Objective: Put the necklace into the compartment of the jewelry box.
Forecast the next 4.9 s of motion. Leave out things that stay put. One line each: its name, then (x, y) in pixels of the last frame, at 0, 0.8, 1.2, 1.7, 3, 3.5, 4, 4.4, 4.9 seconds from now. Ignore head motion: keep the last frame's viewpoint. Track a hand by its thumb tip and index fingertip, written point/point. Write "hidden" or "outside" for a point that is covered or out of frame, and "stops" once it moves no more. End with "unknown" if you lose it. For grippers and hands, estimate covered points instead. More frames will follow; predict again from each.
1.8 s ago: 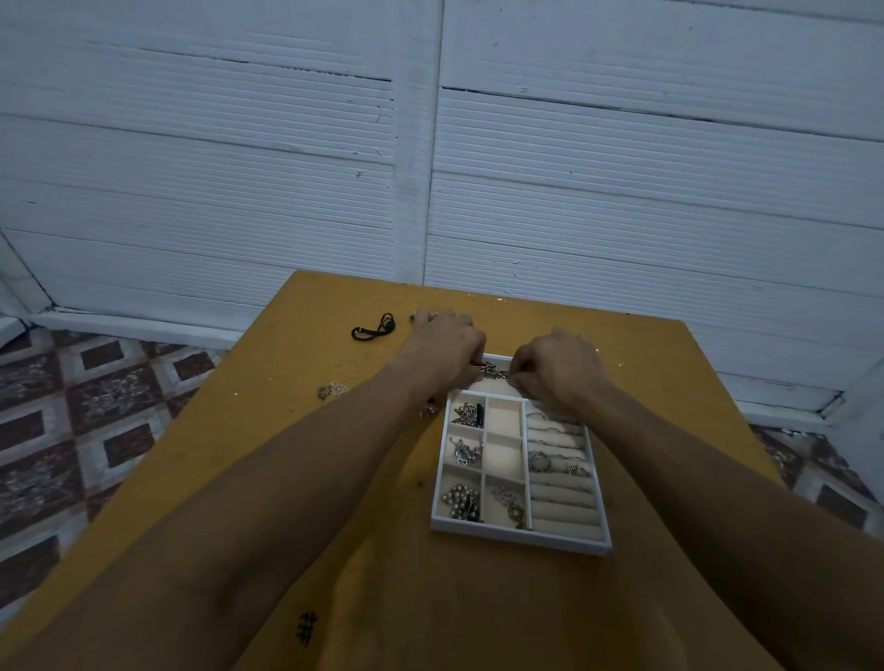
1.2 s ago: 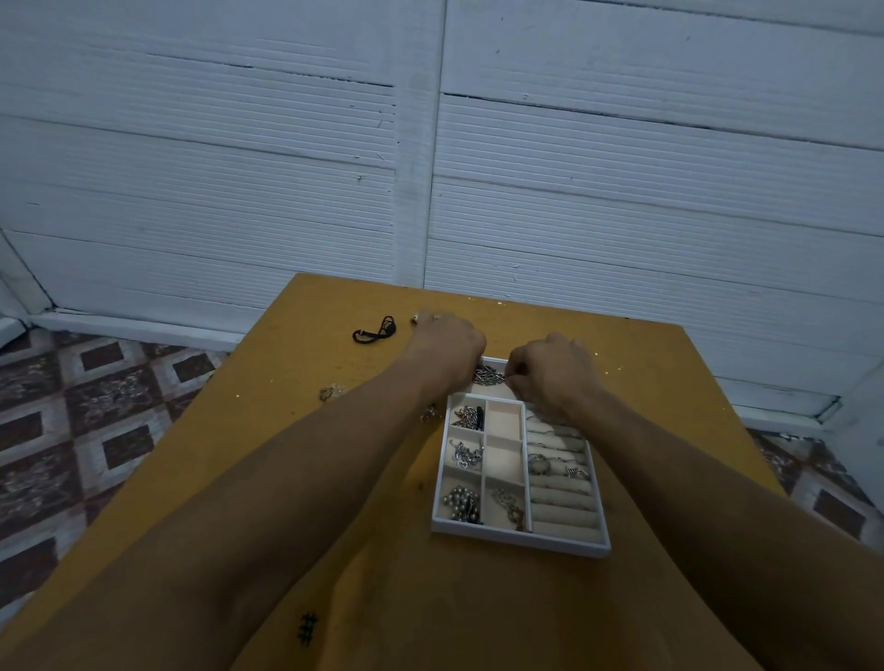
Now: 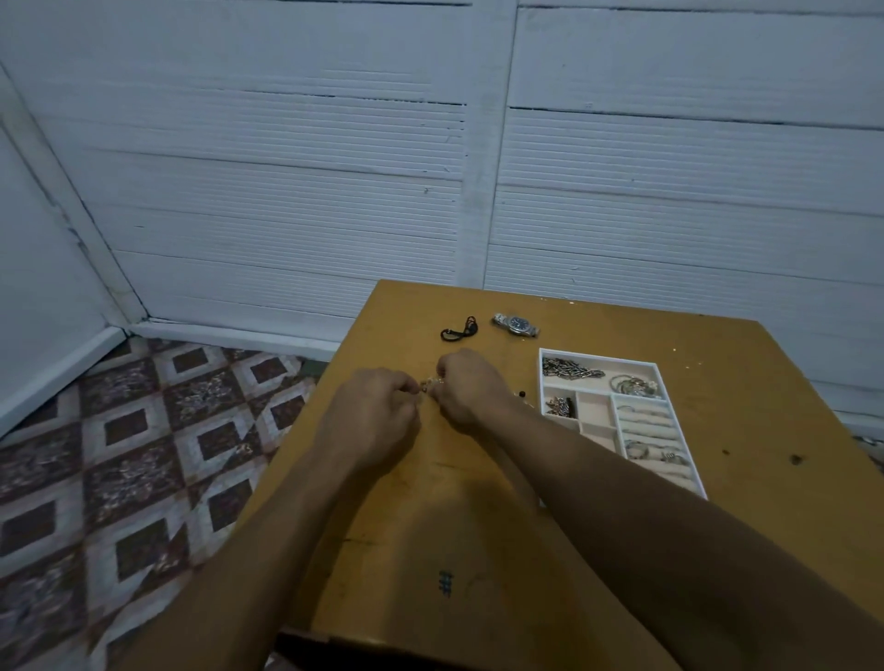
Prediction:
small gold jewelry piece: (427, 387) (446, 403) (521, 418) hidden hidden hidden hidden hidden hidden
left hand: (413, 391)/(417, 383) (429, 387)/(438, 383) (482, 400)/(509, 397) (548, 424)/(595, 431) (587, 416)/(592, 444) (552, 412)/(574, 423) (483, 378)/(493, 386) (491, 375)/(499, 383) (514, 399)/(522, 403)
right hand: (430, 380)/(440, 374) (458, 390)/(459, 391) (534, 411)/(525, 408) (592, 453)/(565, 449) (625, 432)/(616, 424) (607, 422)/(596, 416) (520, 393)/(523, 383) (522, 391)/(522, 386) (576, 355)/(577, 366)

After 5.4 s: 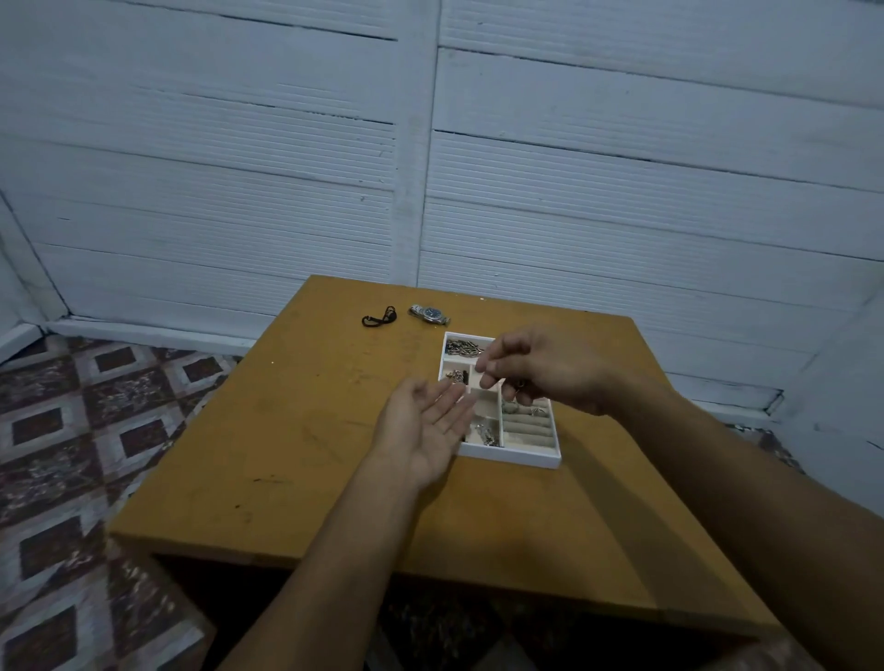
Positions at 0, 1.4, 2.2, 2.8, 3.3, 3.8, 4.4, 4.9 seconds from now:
black cord necklace: (380, 318) (380, 318) (380, 318) (380, 318) (373, 319) (377, 333) (412, 337) (477, 351)
small silver and black jewelry piece: hidden (466, 401) (488, 411) stops
left hand: (434, 380)/(460, 383) (469, 368)/(483, 384) (483, 358)/(489, 383) (421, 332)/(427, 338) (360, 317)/(367, 325) (358, 318)/(367, 326) (390, 357)/(399, 363) (464, 381)/(471, 365)
right hand: (492, 368)/(480, 373) (516, 393)/(508, 377) (507, 389)/(497, 382) (459, 349)/(448, 343) (386, 328)/(373, 310) (384, 327)/(382, 327) (409, 331)/(413, 332) (488, 333)/(483, 324)

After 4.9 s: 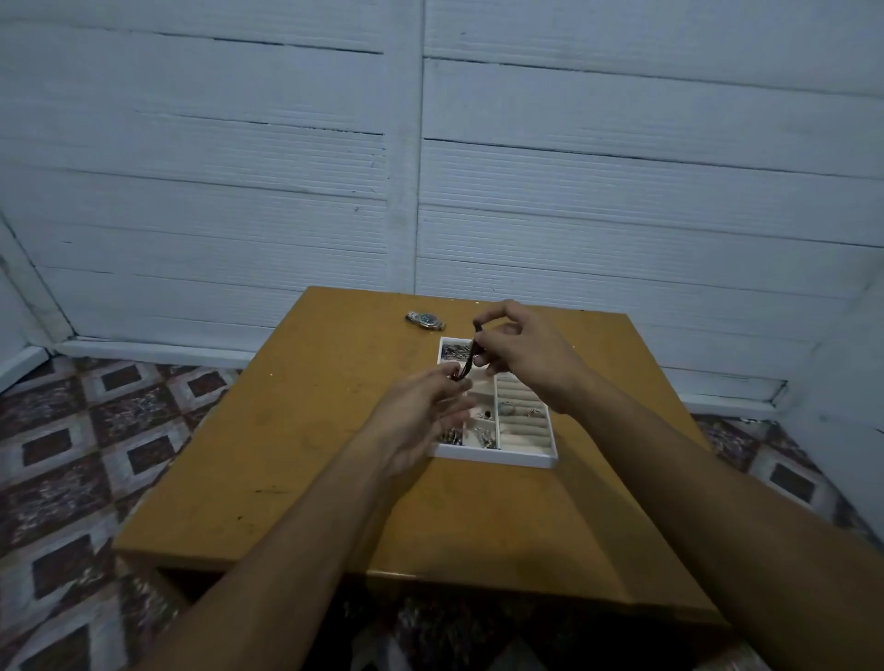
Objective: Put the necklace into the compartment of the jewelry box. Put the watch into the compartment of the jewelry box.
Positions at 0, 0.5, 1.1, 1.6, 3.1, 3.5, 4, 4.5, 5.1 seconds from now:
silver wristwatch: (425, 320) (425, 320) (425, 320) (425, 320) (425, 317) (421, 316) (453, 323) (476, 342) (474, 355)
black cord necklace: (470, 356) (492, 366) (482, 379) stops
left hand: (458, 386)/(464, 369) (471, 371)/(471, 367) (465, 353)/(472, 356) (451, 350)/(461, 359) (400, 327)/(400, 313) (395, 326)/(398, 310) (434, 338)/(432, 312) (461, 352)/(458, 340) (457, 350)/(456, 352)
right hand: (479, 337)/(473, 328) (508, 350)/(501, 343) (484, 368)/(485, 364) (479, 381)/(471, 381) (418, 316)/(435, 326) (420, 325)/(427, 314) (458, 322)/(459, 320) (486, 341)/(484, 337) (480, 353)/(485, 359)

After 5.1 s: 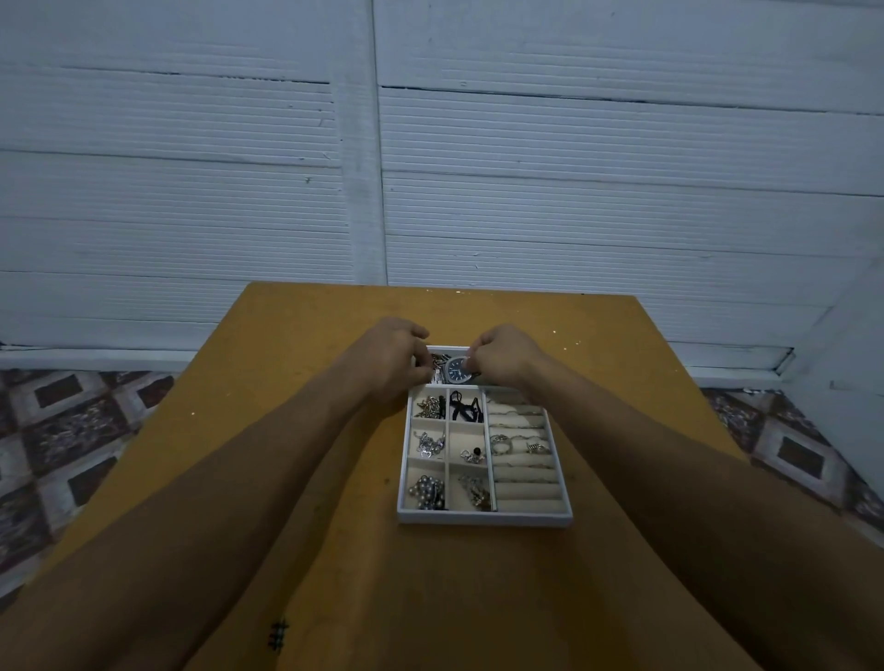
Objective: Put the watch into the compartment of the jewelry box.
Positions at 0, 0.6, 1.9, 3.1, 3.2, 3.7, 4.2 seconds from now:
white jewelry box: (482, 434) (482, 434) (482, 434) (478, 434) (478, 434) (477, 414) (478, 414)
left hand: (434, 364)/(433, 364) (441, 372)/(427, 370) (430, 369)/(430, 357) (403, 467)/(405, 428) (402, 467)/(404, 428) (403, 444)/(403, 409) (406, 443)/(407, 410)
right hand: (463, 365)/(471, 370) (453, 369)/(463, 377) (470, 372)/(464, 372) (560, 483)/(542, 447) (563, 481)/(543, 445) (562, 458)/(540, 427) (560, 457)/(540, 429)

